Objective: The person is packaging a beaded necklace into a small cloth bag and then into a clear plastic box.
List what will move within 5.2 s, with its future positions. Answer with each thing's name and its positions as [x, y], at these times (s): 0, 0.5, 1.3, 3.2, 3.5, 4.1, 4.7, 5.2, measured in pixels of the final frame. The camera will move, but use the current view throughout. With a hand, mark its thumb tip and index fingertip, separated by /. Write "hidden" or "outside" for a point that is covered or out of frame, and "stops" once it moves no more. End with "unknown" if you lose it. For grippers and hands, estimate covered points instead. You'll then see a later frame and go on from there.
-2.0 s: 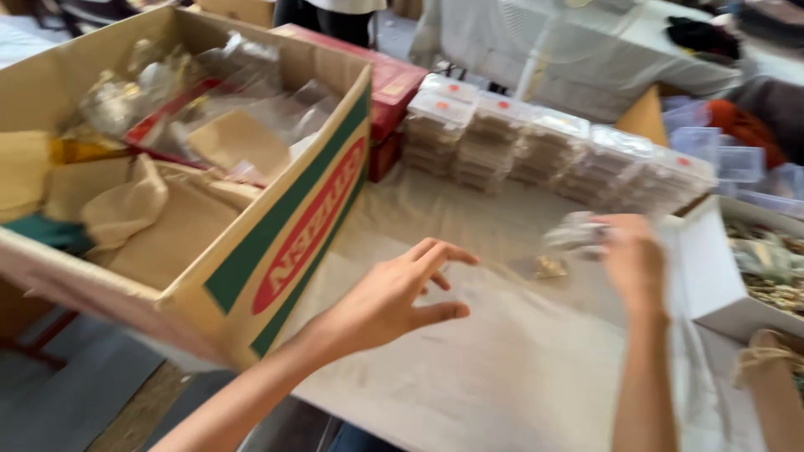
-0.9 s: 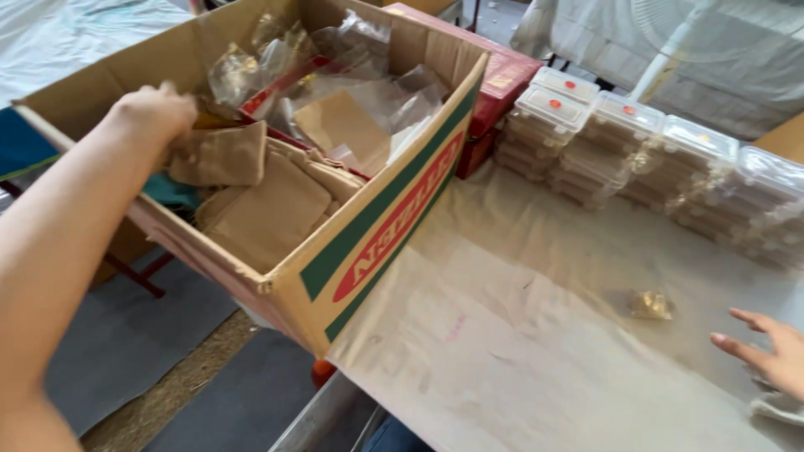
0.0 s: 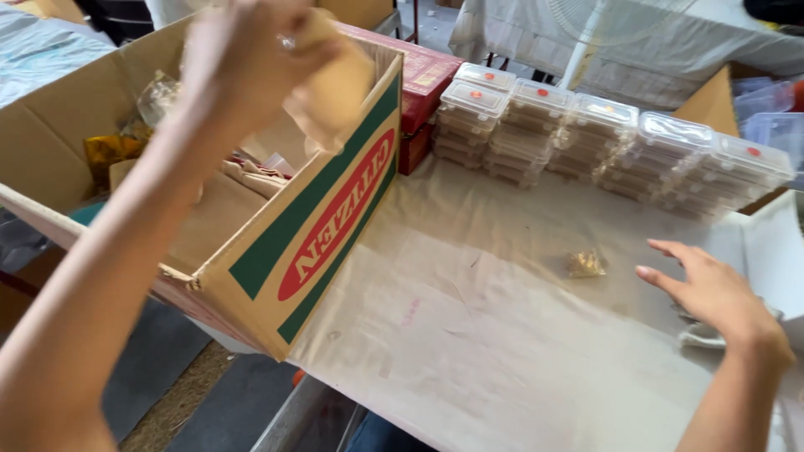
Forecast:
small beige drawstring pouch: hidden hidden hidden [140, 193] [111, 161] [84, 107] [626, 215] [630, 239]
larger tan cloth pouch: [330, 88] [591, 229] [621, 224] [163, 106] [138, 90] [163, 161] [163, 161] hidden
left hand: [337, 56]/[292, 56] [630, 202]/[615, 182] [629, 242]/[620, 196] [116, 122]/[114, 113] [82, 71]/[86, 61] [122, 85]/[59, 61] [649, 171]/[633, 174] [635, 248]/[611, 229]
right hand: [639, 271]/[657, 246] [625, 232]/[622, 199] [631, 231]/[638, 216] unknown

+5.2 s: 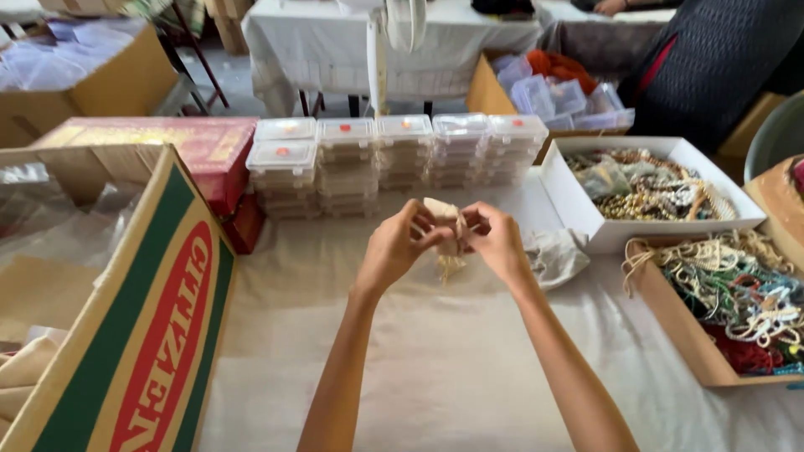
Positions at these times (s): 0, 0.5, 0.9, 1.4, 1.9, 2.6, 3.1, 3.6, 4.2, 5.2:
small clear packet with beaded necklace: [450, 264] [450, 264] [450, 264] [453, 284] [454, 297] [462, 237] [449, 248] [454, 252] [464, 221] [463, 224]
small beige drawstring pouch: [446, 223] [444, 214] [414, 216] [414, 223] [415, 227] [428, 239] [429, 252] [433, 245] [438, 236] [437, 240]
left hand: [449, 233]/[427, 223] [432, 224]/[422, 217] [404, 216]/[397, 212] [401, 216]/[399, 217] [406, 220]/[405, 217] [420, 233]/[418, 232] [429, 243]/[433, 218] [428, 244]/[441, 211] [439, 217]/[439, 211] [439, 212]/[441, 208]
right hand: [456, 228]/[456, 219] [459, 222]/[459, 206] [443, 241]/[438, 230] [451, 281]/[439, 265] [447, 293]/[446, 281] [455, 255]/[450, 240] [448, 256]/[444, 237] [449, 259]/[445, 240] [460, 236]/[456, 213] [464, 217]/[448, 215]

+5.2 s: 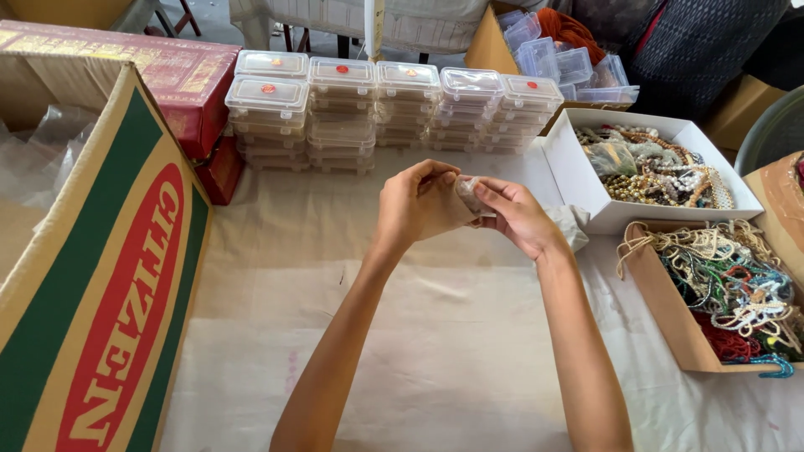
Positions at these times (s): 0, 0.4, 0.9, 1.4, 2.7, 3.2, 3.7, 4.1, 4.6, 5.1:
small beige drawstring pouch: [445, 208] [452, 205] [459, 197] [444, 179] [449, 221] [458, 210] [444, 215] [475, 173] [453, 168] [448, 167]
left hand: [451, 178]/[453, 173] [458, 181]/[461, 175] [460, 197]/[454, 177] [431, 173]/[440, 151] [436, 220]/[429, 217] [441, 201]/[437, 201] [430, 200]/[418, 203] [437, 169]/[425, 150] [425, 152]/[436, 155] [433, 161]/[433, 152]
right hand: [478, 185]/[457, 181] [473, 190]/[465, 171] [469, 190]/[473, 178] [458, 195]/[468, 164] [466, 217]/[464, 202] [479, 208]/[477, 198] [445, 231]/[451, 208] [477, 181]/[480, 179] [451, 187]/[462, 163] [451, 189]/[458, 170]

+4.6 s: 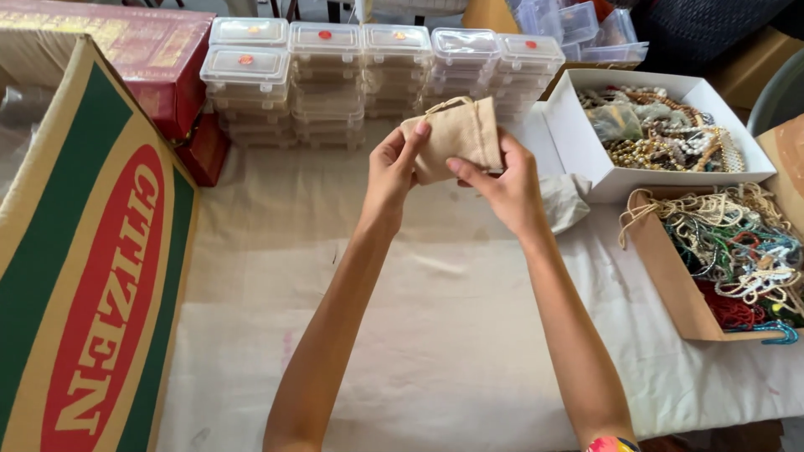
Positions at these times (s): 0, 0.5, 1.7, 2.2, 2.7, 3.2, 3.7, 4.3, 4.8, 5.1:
small beige drawstring pouch: [454, 141] [448, 140] [445, 141] [449, 148] [439, 146] [447, 169] [462, 171] [462, 158] [471, 183] [470, 189]
left hand: [422, 124]/[435, 127] [432, 134]/[432, 123] [443, 148]/[433, 129] [444, 156]/[434, 140] [440, 153]/[442, 139] [441, 164]/[449, 148] [449, 194]/[463, 151] [462, 160]/[456, 134] [476, 177]/[470, 168] [467, 180]/[462, 180]
right hand: [452, 161]/[463, 134] [452, 163]/[459, 142] [457, 170]/[451, 164] [462, 164]/[465, 150] [459, 160]/[456, 142] [467, 161]/[461, 150] [485, 159]/[473, 152] [486, 142]/[477, 146] [488, 141]/[491, 173] [482, 142]/[490, 178]

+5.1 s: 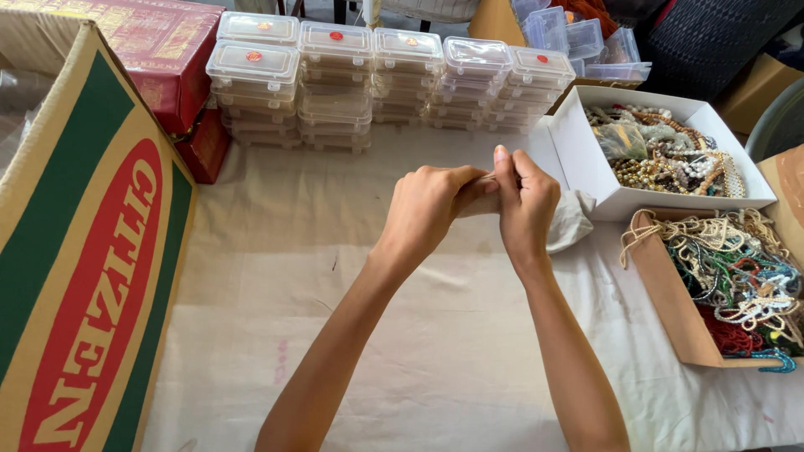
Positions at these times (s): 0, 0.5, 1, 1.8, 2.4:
small beige drawstring pouch: [482, 196] [449, 227] [447, 230] stops
left hand: [481, 187]/[475, 187] [450, 222]/[435, 222] [472, 248]/[477, 208] [441, 221]/[445, 206] [435, 215]/[436, 204]
right hand: [497, 150]/[502, 186] [450, 207]/[462, 216] [399, 228]/[399, 202] [452, 201]/[446, 188] [462, 212]/[462, 204]

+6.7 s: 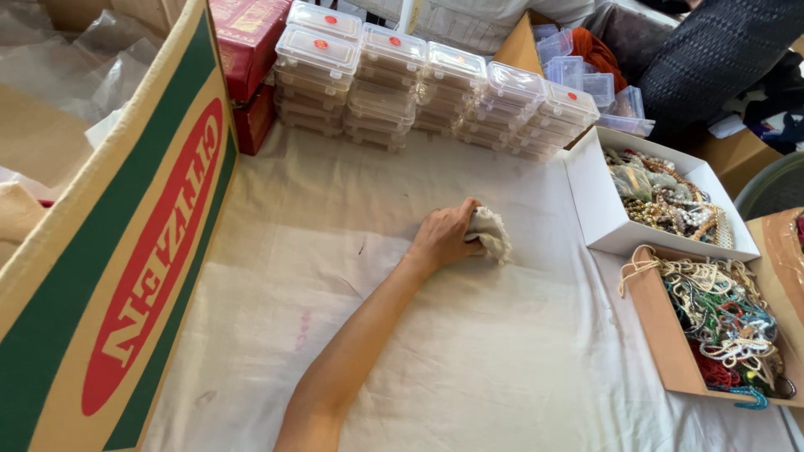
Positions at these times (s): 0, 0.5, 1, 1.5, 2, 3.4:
grey-white wiping cloth: [490, 234] [494, 236] [438, 176] [378, 141] [536, 221] [464, 259]
left hand: [485, 247]/[476, 208] [484, 247]/[489, 210] [436, 195]/[428, 158] [382, 158]/[360, 140] [519, 247]/[530, 196] [428, 205]/[427, 194]

